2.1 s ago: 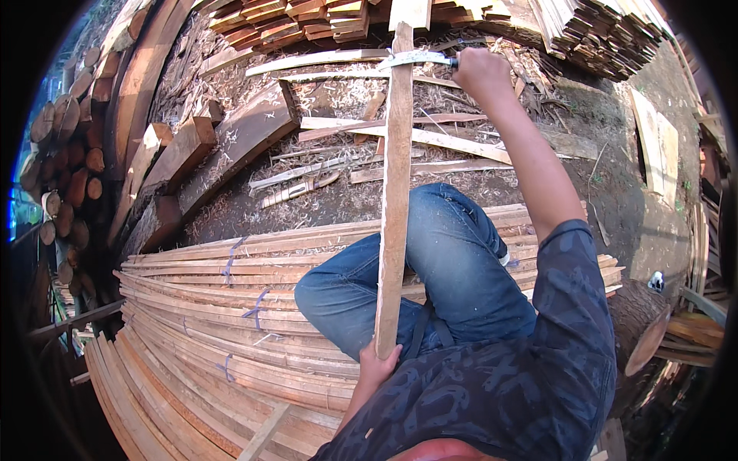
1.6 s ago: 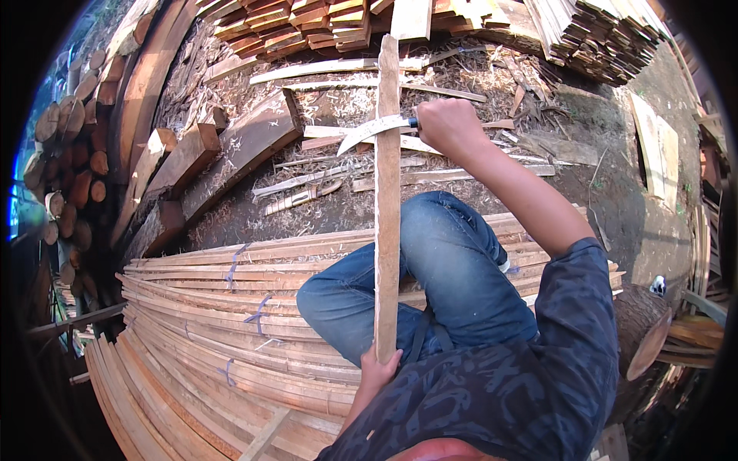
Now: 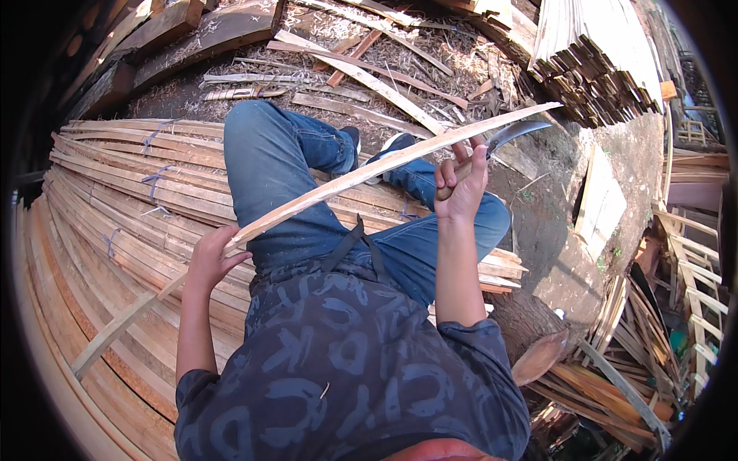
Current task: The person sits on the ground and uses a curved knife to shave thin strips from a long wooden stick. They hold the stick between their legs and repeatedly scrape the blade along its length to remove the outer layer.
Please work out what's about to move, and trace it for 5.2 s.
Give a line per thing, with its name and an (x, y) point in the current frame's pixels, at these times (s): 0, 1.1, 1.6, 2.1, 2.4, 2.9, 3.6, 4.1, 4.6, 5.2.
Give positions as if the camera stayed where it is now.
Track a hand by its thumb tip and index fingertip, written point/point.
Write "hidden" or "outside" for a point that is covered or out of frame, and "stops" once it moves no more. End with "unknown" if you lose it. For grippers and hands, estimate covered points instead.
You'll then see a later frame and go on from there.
long pale wooden slat: (352, 179) (433, 201) (426, 207) (428, 195) (419, 196) (416, 196) (416, 200) (429, 197) (418, 195) (436, 185)
curved knife with wooden handle: (498, 139) (536, 190) (537, 185) (500, 235) (500, 207) (585, 224) (569, 211) (518, 207) (468, 210) (483, 205)
left hand: (250, 255)/(238, 232) outside (331, 251)/(324, 209) (333, 216)/(335, 198) (335, 216)/(336, 198) (330, 216)/(331, 198) (328, 224)/(333, 201) (340, 228)/(329, 203) (370, 216)/(387, 183) (375, 209)/(379, 186)
right hand: (486, 143)/(468, 132) (552, 182)/(522, 180) (564, 179)/(517, 169) (475, 259)/(485, 246) (483, 239)/(500, 226) (566, 247)/(576, 242) (552, 235)/(565, 231) (495, 236)/(513, 230) (451, 235)/(460, 228) (475, 227)/(491, 220)

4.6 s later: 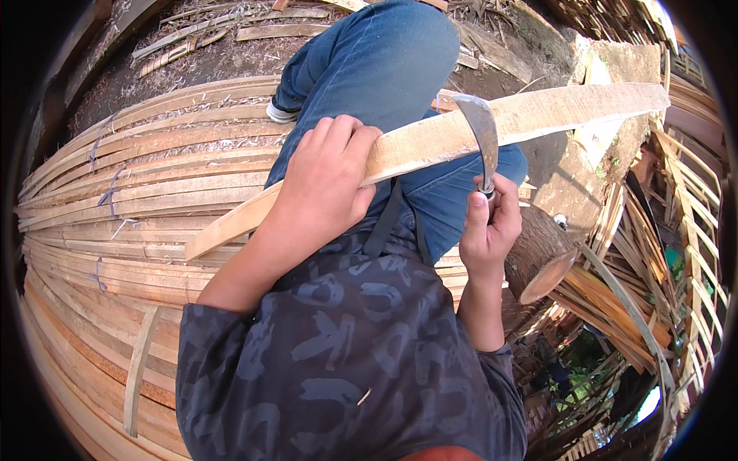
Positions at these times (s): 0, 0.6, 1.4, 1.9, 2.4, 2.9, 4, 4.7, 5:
long pale wooden slat: (421, 143) (443, 125) (445, 121) (425, 95) (420, 106) (415, 100) (398, 96) (404, 83) (422, 76)
curved knife with wooden handle: (489, 156) (509, 151) (550, 134) (475, 120) (527, 117) (618, 197) (449, 86) (545, 161) (534, 132)
left hand: (360, 180)/(375, 134) (365, 168)/(364, 138) (361, 160)/(363, 138) (353, 146)/(363, 133) (358, 145)/(364, 135) (348, 154)/(350, 147) (354, 144)/(356, 143) (345, 146)/(351, 143) (334, 152)/(339, 141)
right hand: (470, 191)/(479, 179) (500, 179)/(519, 171) (549, 161)/(560, 155) (482, 153)/(502, 141) (527, 146)/(544, 140) (612, 203)/(598, 214) (446, 127)/(460, 116) (525, 171)/(527, 169) (511, 155)/(497, 148)

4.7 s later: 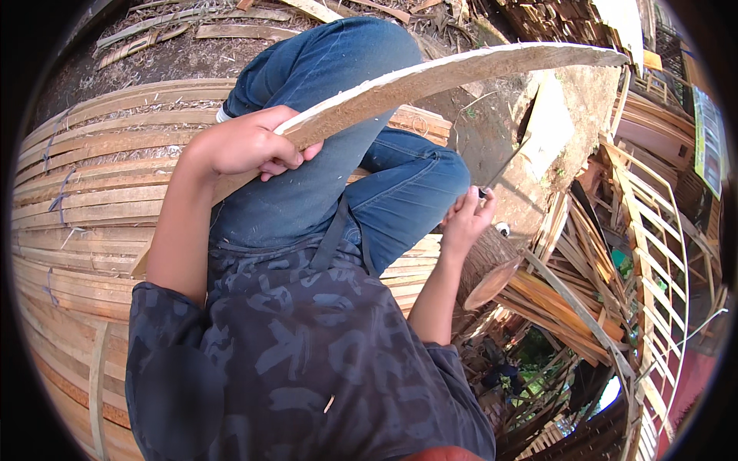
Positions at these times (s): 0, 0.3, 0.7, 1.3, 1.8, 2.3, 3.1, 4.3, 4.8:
long pale wooden slat: (363, 101) (383, 95) (378, 119) (358, 130) (370, 128) (357, 138) (347, 140) (359, 133) (362, 132)
curved knife with wooden handle: (494, 180) (486, 155) (460, 116) (456, 130) (521, 181) (437, 158) (456, 156) (581, 193) (584, 172)
left hand: (299, 163)/(304, 160) (288, 168)/(293, 157) (256, 181)/(263, 170) (246, 191)/(247, 172) (249, 189)/(251, 165) (257, 188)/(255, 162) (258, 186)/(257, 161) (263, 186)/(266, 156) (257, 184)/(257, 158)
right hand: (473, 189)/(475, 186) (462, 176)/(448, 169) (456, 154)/(474, 142) (459, 162)/(473, 152) (507, 199)/(509, 195) (448, 192)/(461, 181) (456, 192)/(471, 178) (571, 212)/(572, 211) (576, 190)/(581, 191)

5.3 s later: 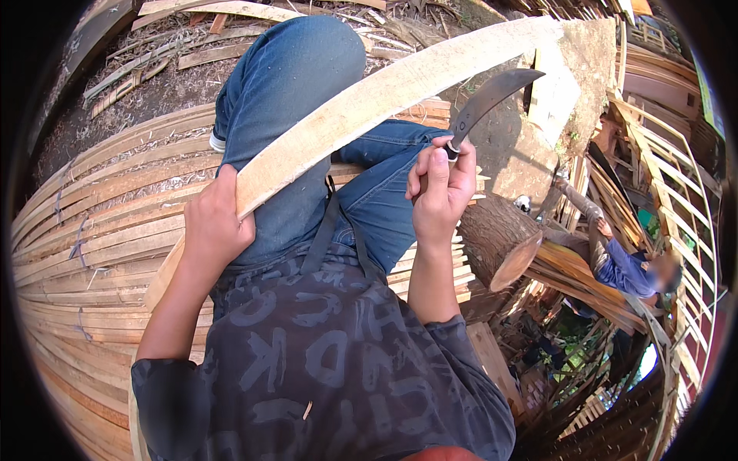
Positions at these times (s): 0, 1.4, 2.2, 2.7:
long pale wooden slat: (344, 118) (354, 137) (363, 124) (355, 133)
curved knife with wooden handle: (469, 115) (422, 144) (508, 118) (450, 141)
left hand: (238, 206)/(232, 186) (228, 206)/(223, 185) (227, 200)/(224, 173) (229, 203)/(226, 173)
right hand: (437, 148)/(438, 141) (425, 181)/(435, 172) (506, 145)/(514, 160) (455, 164)/(470, 181)

